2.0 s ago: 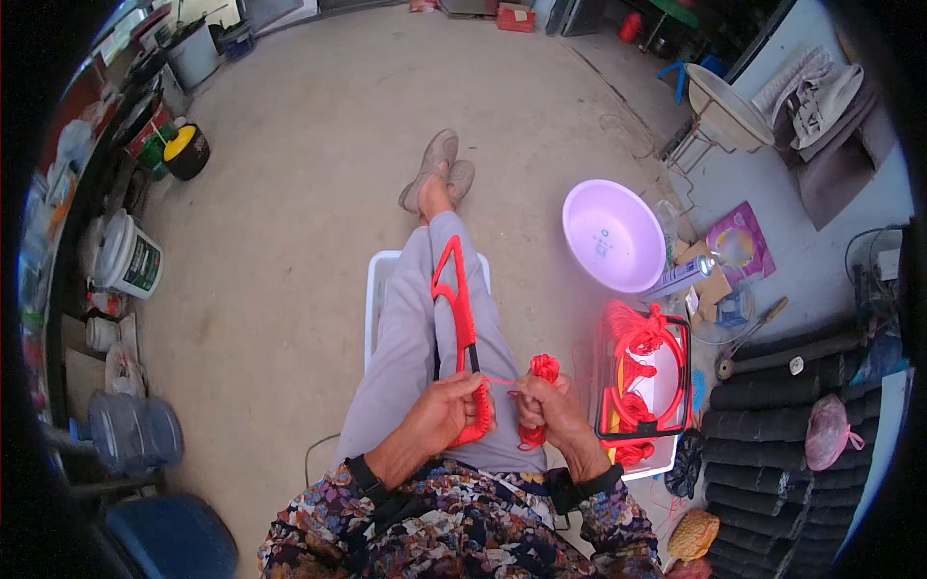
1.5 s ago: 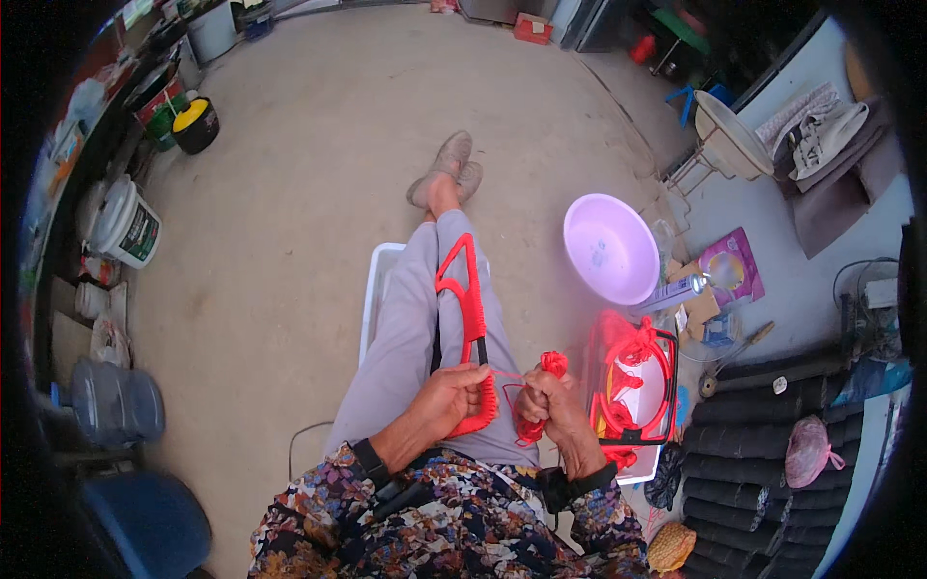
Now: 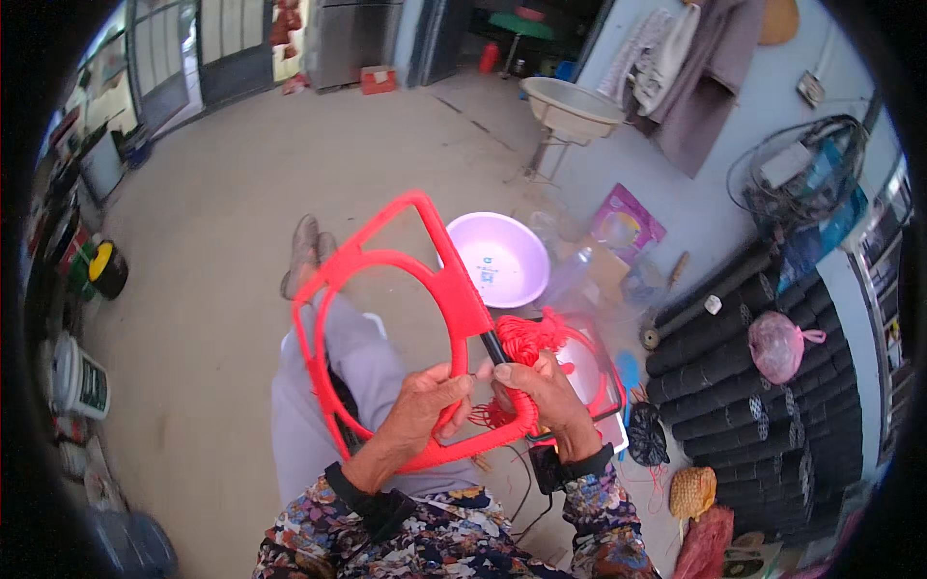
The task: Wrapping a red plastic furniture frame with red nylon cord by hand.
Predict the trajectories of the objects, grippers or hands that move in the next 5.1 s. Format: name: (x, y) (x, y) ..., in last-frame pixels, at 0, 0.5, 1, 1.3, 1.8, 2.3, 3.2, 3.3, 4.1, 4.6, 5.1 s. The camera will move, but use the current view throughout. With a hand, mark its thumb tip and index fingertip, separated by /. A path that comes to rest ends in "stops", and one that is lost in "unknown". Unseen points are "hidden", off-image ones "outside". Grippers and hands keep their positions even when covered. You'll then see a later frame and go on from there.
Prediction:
red cord-wrapped plastic frame: (406, 340) (354, 359) (366, 397) (372, 414) (366, 410) (351, 378) (297, 354) (302, 365) (296, 400) (289, 402) (287, 401)
bundle of red nylon cord: (519, 376) (517, 403) (489, 428) (485, 441) (476, 440) (475, 416) (465, 362) (464, 365) (444, 403) stops
left hand: (466, 378)/(468, 391) (426, 380)/(422, 394) (437, 423)/(434, 434) (440, 417)/(437, 438) (432, 387)/(417, 415) (404, 338)/(392, 369) (308, 265)/(322, 317) (314, 278)/(328, 331) (302, 326)/(322, 372) (288, 325)/(310, 369) (287, 326)/(309, 371)
right hand: (499, 370)/(483, 373) (510, 372)/(500, 374) (463, 417)/(461, 428) (461, 429)/(455, 442) (455, 429)/(452, 444) (461, 391)/(450, 402) (448, 329)/(443, 342) (443, 335)/(442, 349) (429, 375)/(427, 393) (440, 365)/(424, 369) (425, 367)/(418, 372)

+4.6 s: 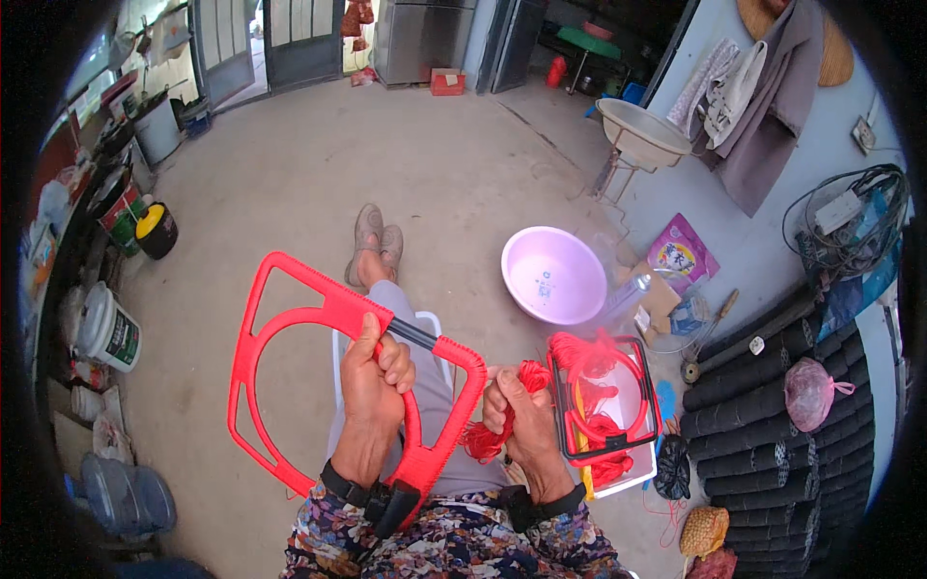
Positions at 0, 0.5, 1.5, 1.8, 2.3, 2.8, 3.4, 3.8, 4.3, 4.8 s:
red cord-wrapped plastic frame: (348, 391) (347, 390) (343, 397) (342, 395) (335, 398) (269, 371) (243, 367) (241, 373) (345, 366) (355, 373)
bundle of red nylon cord: (508, 410) (507, 405) (503, 420) (487, 414) (476, 406) (438, 414) (433, 411) (466, 396) (501, 399) (495, 414)
left hand: (358, 314)/(375, 361) (358, 315)/(375, 363) (348, 311)/(363, 358) (352, 310)/(366, 356) (351, 310)/(366, 351) (246, 250)/(269, 287) (200, 222)/(232, 276) (221, 245)/(249, 320) (412, 337)/(410, 368) (439, 346)/(426, 371)
right hand: (506, 372)/(488, 375) (494, 372)/(485, 377) (495, 385)/(483, 389) (473, 380)/(472, 396) (462, 374)/(467, 395) (418, 388)/(400, 386) (405, 389)/(384, 379) (452, 356)/(429, 352) (470, 382)/(462, 393) (465, 400)/(466, 420)

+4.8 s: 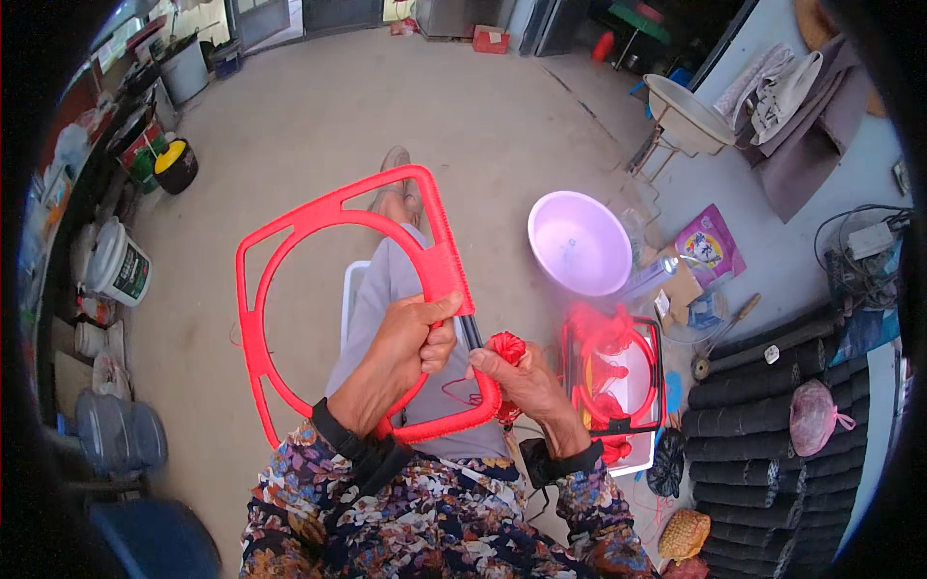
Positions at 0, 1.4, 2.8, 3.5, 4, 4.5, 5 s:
red cord-wrapped plastic frame: (362, 311) (354, 314) (427, 306) (414, 338) (415, 326) (409, 317) (382, 322)
bundle of red nylon cord: (507, 373) (511, 406) (508, 425) (478, 429) (470, 407) (452, 392) (472, 385)
left hand: (457, 292)/(439, 317) (430, 283)/(411, 324) (458, 303)/(469, 328) (431, 332)/(441, 356) (422, 313)/(434, 338) (405, 309)/(420, 321) (366, 347)/(382, 347)
right hand: (477, 354)/(474, 376) (485, 391)/(483, 402) (473, 424)/(492, 419) (443, 436)/(465, 431) (437, 403)/(456, 406) (424, 393)/(437, 396) (447, 368)/(451, 374)

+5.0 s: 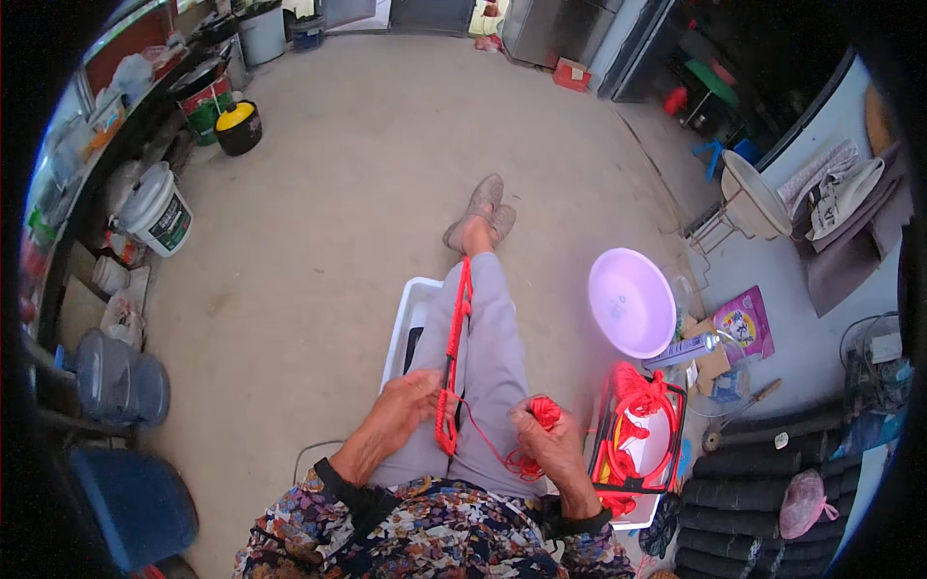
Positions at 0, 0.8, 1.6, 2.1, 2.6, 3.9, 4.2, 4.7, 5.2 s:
red cord-wrapped plastic frame: (455, 355) (479, 354) (511, 355) (513, 353) (494, 356) stops
bundle of red nylon cord: (536, 434) (537, 437) (555, 444) (553, 437) (541, 439) (548, 389) (537, 411) (537, 421) (548, 414)
left hand: (435, 377)/(447, 378) (499, 391)/(506, 400) (538, 394)/(536, 405) (539, 391)/(536, 405) (518, 398)/(514, 406) (479, 376)/(484, 375) (495, 397)/(499, 400) (498, 402)/(504, 407) (496, 403)/(508, 407)
right hand: (517, 415)/(516, 420) (521, 418)/(520, 423) (546, 412)/(546, 423) (543, 405)/(547, 419) (525, 413)/(527, 425) (543, 385)/(551, 378) (516, 400)/(517, 411) (521, 408)/(520, 420) (535, 401)/(543, 412)

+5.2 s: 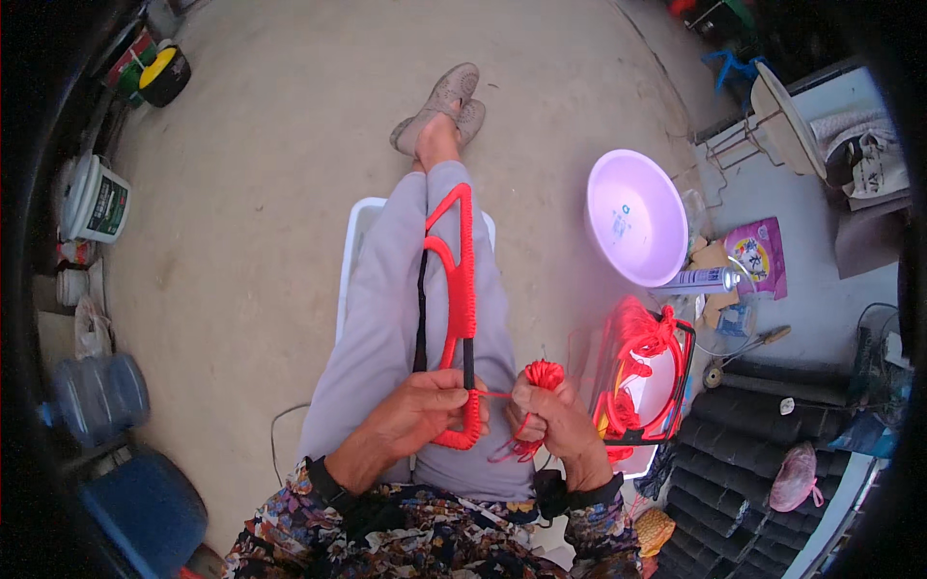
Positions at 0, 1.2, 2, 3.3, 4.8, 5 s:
bundle of red nylon cord: (535, 407) (542, 374) (476, 313) (527, 333) (539, 495) (545, 491)
left hand: (464, 392)/(481, 392) (456, 386)/(468, 381) (434, 364)/(439, 361) (469, 387)/(478, 385) (464, 374)/(478, 378) (461, 376)/(476, 380)
right hand: (516, 388)/(527, 402) (518, 366)/(522, 352) (488, 381)/(491, 369) (562, 329)/(557, 310) (520, 482)/(528, 494) (532, 478)/(536, 491)

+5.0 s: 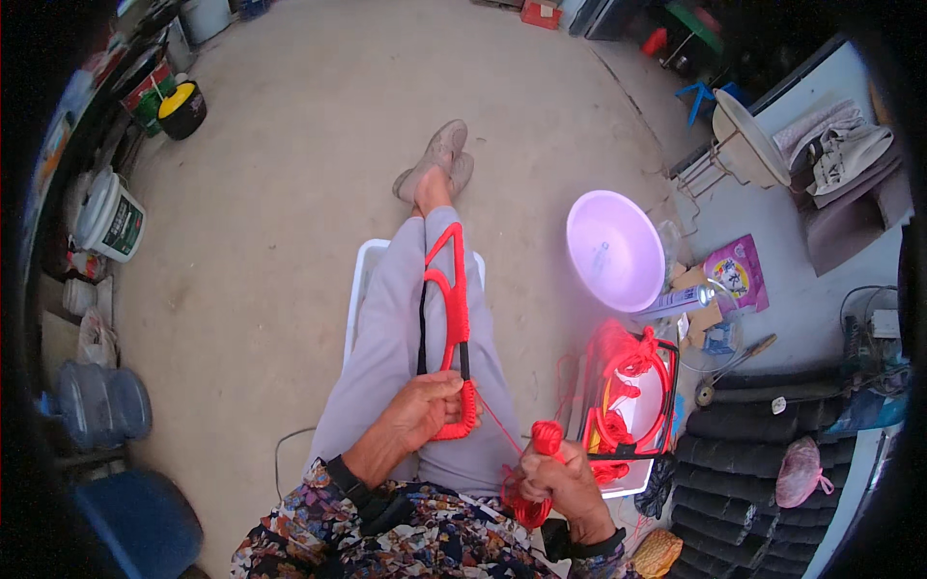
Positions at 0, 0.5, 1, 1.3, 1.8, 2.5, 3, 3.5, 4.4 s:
bundle of red nylon cord: (537, 472) (552, 386) (495, 389) (479, 374) (469, 368) (562, 429) (588, 397) (621, 348) (466, 330)
left hand: (459, 379)/(472, 385) (469, 371)/(466, 369) (441, 367)/(440, 374) (437, 362)/(430, 363) (438, 347)/(428, 348) (459, 367)/(480, 373) (456, 372)/(469, 375) (455, 369)/(462, 367) (442, 374)/(436, 373)
right hand: (524, 460)/(529, 473) (525, 387)/(531, 384) (473, 395)/(477, 382) (465, 382)/(463, 360) (455, 365)/(458, 354) (534, 430)/(543, 423) (625, 357)/(619, 370) (628, 335)/(640, 315) (471, 388)/(469, 371)

